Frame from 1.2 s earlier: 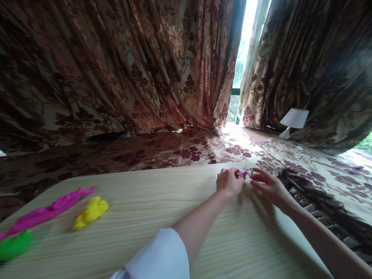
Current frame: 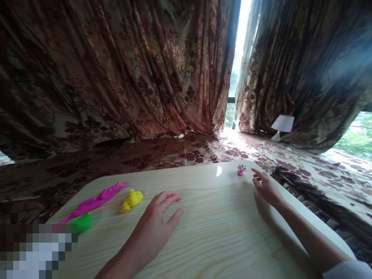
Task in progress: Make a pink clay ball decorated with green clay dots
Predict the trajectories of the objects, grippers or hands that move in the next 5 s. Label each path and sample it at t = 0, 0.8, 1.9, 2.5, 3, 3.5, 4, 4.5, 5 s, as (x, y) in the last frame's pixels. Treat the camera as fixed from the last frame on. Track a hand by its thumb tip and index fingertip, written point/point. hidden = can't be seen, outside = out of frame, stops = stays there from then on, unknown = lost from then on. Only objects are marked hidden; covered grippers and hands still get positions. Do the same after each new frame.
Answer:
yellow clay lump: (132, 200) (158, 195) (148, 211) (153, 204) stops
green clay lump: (82, 223) (82, 223) (99, 209) (199, 191) (195, 196) (197, 193) (198, 193) (193, 194) (192, 193)
left hand: (178, 211)/(181, 202) (161, 200)/(160, 190) (105, 209)/(108, 199) (192, 182)/(200, 190) (191, 185)/(198, 194) (193, 187)/(199, 189) (193, 190)/(197, 194) (190, 186)/(195, 194) (193, 188)/(197, 189)
right hand: (254, 178)/(250, 170) (199, 198)/(195, 191) (148, 209)/(149, 196) (198, 192)/(194, 192) (197, 196)/(195, 193) (198, 188)/(195, 193) (196, 198)/(194, 193) (197, 196)/(195, 192) (196, 196)/(195, 187)

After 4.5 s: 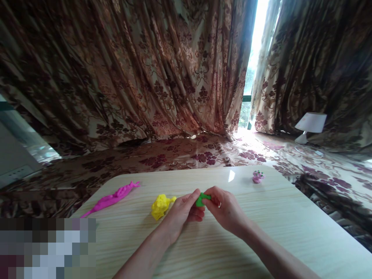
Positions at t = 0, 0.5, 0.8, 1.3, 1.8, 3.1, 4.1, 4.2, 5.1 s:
left hand: (199, 192)/(204, 201) (201, 194)/(206, 195) (204, 197)/(210, 195) (202, 192)/(210, 201) (201, 193)/(207, 197) (199, 193)/(208, 200) (203, 198)/(206, 199) (202, 199)/(205, 199) (198, 193)/(203, 195)

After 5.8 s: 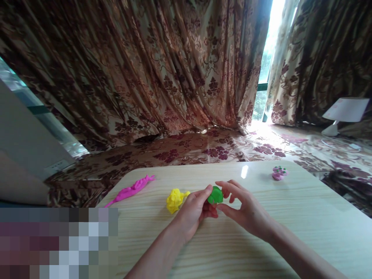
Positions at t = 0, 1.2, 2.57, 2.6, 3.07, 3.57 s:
left hand: (213, 188)/(222, 196) (223, 201)/(226, 198) (219, 199)/(220, 192) (219, 199)/(220, 192) (218, 198)/(218, 190) (220, 197)/(222, 197)
right hand: (221, 206)/(216, 187) (229, 186)/(220, 190) (222, 204)/(215, 198) (222, 203)/(216, 199) (222, 204)/(216, 191) (223, 202)/(219, 202)

